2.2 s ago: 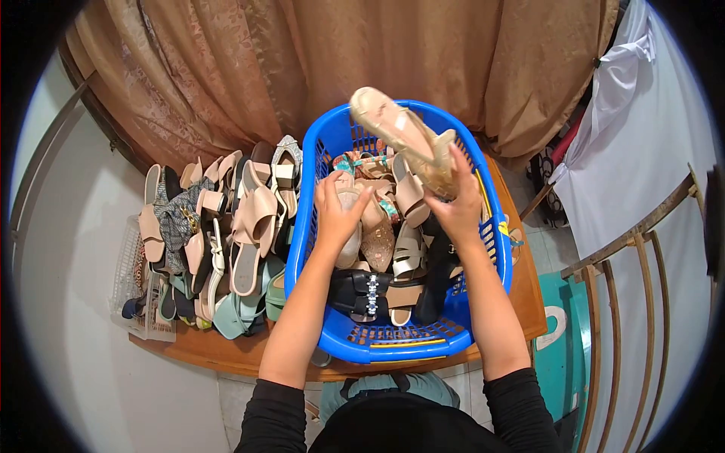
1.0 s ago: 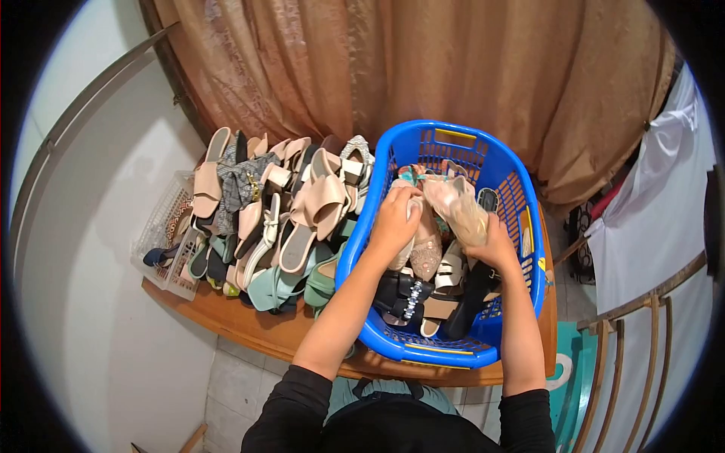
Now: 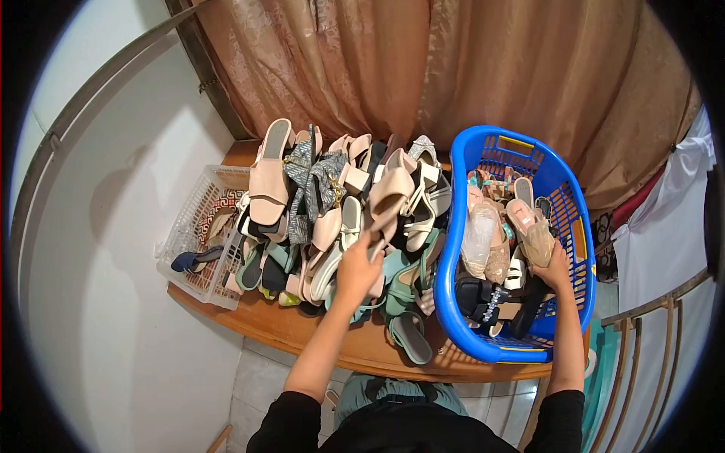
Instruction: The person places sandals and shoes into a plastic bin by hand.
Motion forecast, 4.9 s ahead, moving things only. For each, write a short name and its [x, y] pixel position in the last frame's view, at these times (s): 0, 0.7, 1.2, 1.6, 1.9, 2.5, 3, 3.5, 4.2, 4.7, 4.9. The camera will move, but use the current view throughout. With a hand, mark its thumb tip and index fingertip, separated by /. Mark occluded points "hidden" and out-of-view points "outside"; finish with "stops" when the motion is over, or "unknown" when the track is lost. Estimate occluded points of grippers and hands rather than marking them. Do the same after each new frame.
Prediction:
beige wide-strap block-heel slide: [270, 176] [270, 176] [270, 176] [270, 176] [270, 176] [270, 176] [282, 174] [306, 172] [276, 182] [238, 193] [242, 188]
beige crossover slide sandal: [377, 226] [381, 253] [385, 272] stops
beige wide-strap flat slide: [392, 190] [412, 220] stops
cream knotted slide sandal: [338, 249] [338, 249] [338, 249] [338, 249] [351, 254] [348, 270] stops
left hand: [381, 252]/[370, 234] [391, 309]/[408, 298] [391, 324]/[412, 312] [329, 300]/[305, 276] [344, 303]/[336, 281] [283, 262]/[260, 249] [292, 204]/[258, 183] [304, 215]/[294, 184] [257, 207]/[249, 186] [226, 220]/[217, 203] [233, 219]/[227, 206]

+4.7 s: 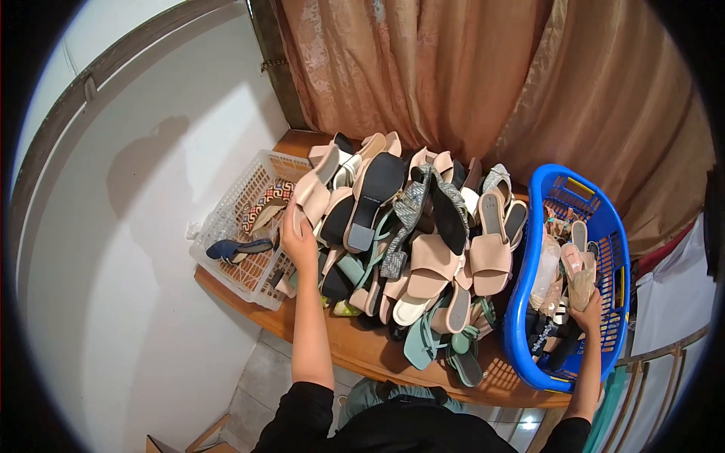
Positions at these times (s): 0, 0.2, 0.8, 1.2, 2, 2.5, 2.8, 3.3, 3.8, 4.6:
gold mesh mule: [578, 277] [578, 277] [578, 277] [579, 279] [618, 268] [628, 297] stops
black rhinestone slide sandal: [544, 332] [544, 332] [544, 332] [544, 332] [544, 332] [544, 332] [545, 336] [613, 286] [614, 282] [641, 274]
beige glitter pointed mule: [554, 292] [554, 292] [554, 292] [554, 292] [554, 292] [554, 292] [554, 292] [563, 287] [564, 270] [606, 267]
silver mesh mule: [545, 268] [545, 268] [545, 268] [545, 268] [545, 268] [545, 268] [570, 270] [636, 295] stops
beige wide-strap block-heel slide: [314, 190] [321, 186] [334, 194] [332, 201] stops
left hand: [301, 219]/[293, 199] [310, 220]/[306, 204] [342, 242]/[340, 217] [362, 246]/[352, 217] [520, 306]/[529, 291] [550, 324]/[555, 317] [576, 288]/[580, 279] [561, 302]/[559, 279] [546, 310]/[570, 291] [576, 268]/[581, 258]
right hand: [570, 312]/[596, 287] [571, 311]/[597, 286] [571, 312]/[598, 287] [569, 312]/[596, 288] [595, 298]/[623, 286] [559, 327]/[567, 292] [543, 347]/[540, 306] [601, 279]/[628, 255] [580, 308]/[597, 273] [566, 308]/[560, 304]

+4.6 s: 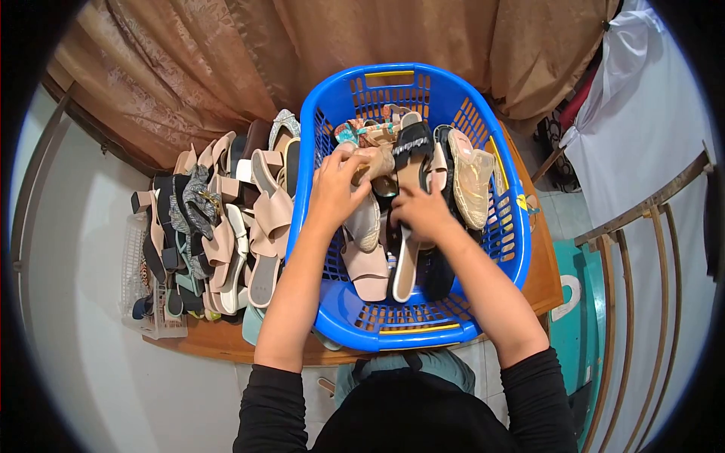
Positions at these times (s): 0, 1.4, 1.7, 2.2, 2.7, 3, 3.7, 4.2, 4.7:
white cutout slide sandal: [407, 251] [458, 198] [470, 203] [478, 206] [447, 254] stops
brown sandal with black logo straps: hidden hidden [414, 225] [387, 261] [354, 269] [361, 268] [453, 157] [492, 157] [496, 168]
brown sandal with black and gold straps: hidden hidden hidden hidden [399, 248] [399, 248] [399, 248] [396, 285] [367, 235]
beige glitter pointed mule: [374, 162] [397, 187] stops
pale pink slide sandal: [366, 266] [366, 266] [366, 266] [347, 273] [352, 280] [355, 285] [363, 297] stops
left hand: [364, 180]/[365, 163] [404, 243]/[403, 238] [401, 239]/[403, 231] [389, 230]/[385, 227] [385, 203]/[368, 219] [390, 183]/[386, 202] [364, 178]/[371, 171] [392, 262]/[386, 256] [350, 187]/[347, 188]
right hand: [410, 225]/[399, 224] [469, 163]/[458, 148] [471, 172]/[459, 156] [469, 177]/[453, 160] [463, 190]/[439, 171] [406, 260]/[392, 207] [466, 154]/[463, 126] [532, 129]/[498, 118] [558, 137]/[487, 105]

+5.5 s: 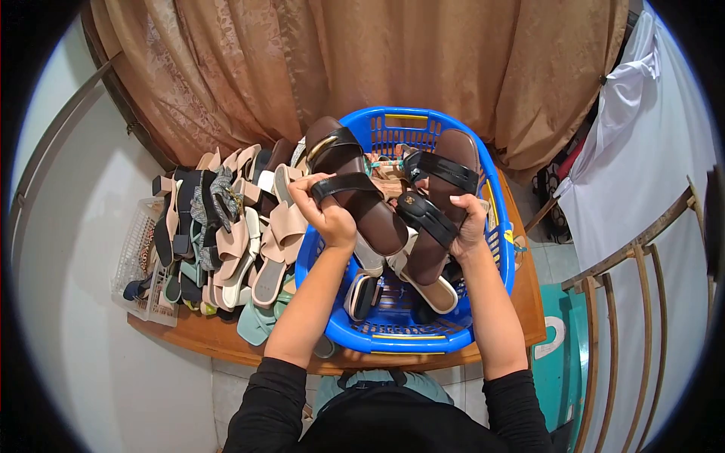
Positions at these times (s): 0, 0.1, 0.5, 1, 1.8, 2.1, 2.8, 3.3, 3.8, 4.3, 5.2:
brown sandal with black logo straps: [439, 207] [441, 204] [427, 218] [435, 213] [480, 171] [462, 168] [437, 164] [445, 167] [453, 167] [447, 165] [365, 218]
brown sandal with black and gold straps: [355, 186] [351, 190] [332, 183] [350, 170] [338, 160] [350, 159] [358, 161] [366, 162] [379, 159] [387, 163] [265, 346]
left hand: [323, 183]/[321, 182] [313, 186]/[312, 184] [315, 189]/[311, 183] [355, 190]/[324, 183] [315, 165]/[303, 159] [334, 166]/[314, 158] [358, 171]/[314, 164] [345, 170]/[323, 151] [342, 167]/[358, 154] [364, 173]/[378, 162] [251, 315]/[249, 283]
right hand: [457, 198]/[428, 175] [465, 197]/[429, 170] [448, 211]/[422, 192] [456, 216]/[422, 184] [515, 171]/[487, 159] [474, 171]/[447, 169] [490, 173]/[433, 159] [482, 173]/[442, 159] [481, 172]/[443, 160] [485, 174]/[438, 162] [434, 204]/[359, 196]

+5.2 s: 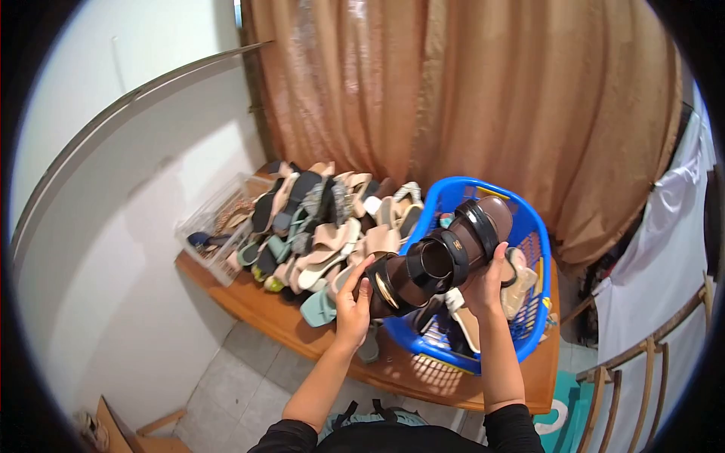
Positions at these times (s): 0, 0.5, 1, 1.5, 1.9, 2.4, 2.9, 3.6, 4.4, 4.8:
brown sandal with black logo straps: [464, 241] [187, 424] hidden hidden hidden hidden hidden hidden hidden hidden
brown sandal with black and gold straps: [399, 281] outside hidden hidden hidden hidden hidden hidden hidden hidden
left hand: [367, 276]/[370, 258] outside unknown
right hand: [508, 242]/[463, 228] [215, 426]/[212, 397] unknown

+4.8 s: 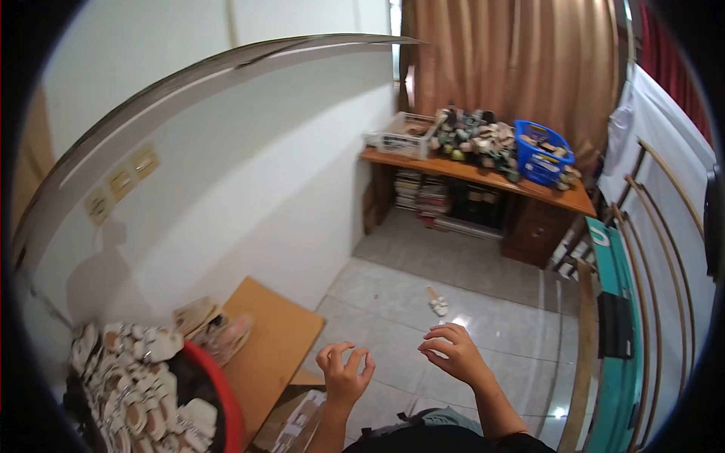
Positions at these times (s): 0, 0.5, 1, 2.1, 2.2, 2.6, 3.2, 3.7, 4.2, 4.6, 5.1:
beige glitter pointed mule: hidden hidden hidden [535, 122] [535, 122] [531, 136] [531, 115] [531, 116] [532, 118] [533, 120] [536, 128]
beige wide-strap low-heel slide: hidden hidden hidden [541, 162] [541, 162] [541, 162] [541, 162] [541, 158] [544, 153] [557, 137] [559, 140]
left hand: [367, 358]/[366, 354] [479, 280]/[480, 276] [492, 195]/[493, 192] [530, 130]/[530, 128] [530, 128]/[530, 126] [526, 144]/[529, 135] [529, 123]/[526, 116] [531, 124]/[529, 117] [532, 124]/[529, 118] [533, 126]/[532, 120] [533, 140]/[538, 139]
right hand: [425, 353]/[425, 348] [529, 296]/[531, 289] [538, 203]/[538, 198] [554, 133]/[553, 130] [552, 130]/[551, 128] [545, 150]/[549, 142] [553, 140]/[559, 139] [545, 148]/[542, 141] [547, 138]/[547, 136] [558, 128]/[558, 124] [561, 130]/[560, 126]

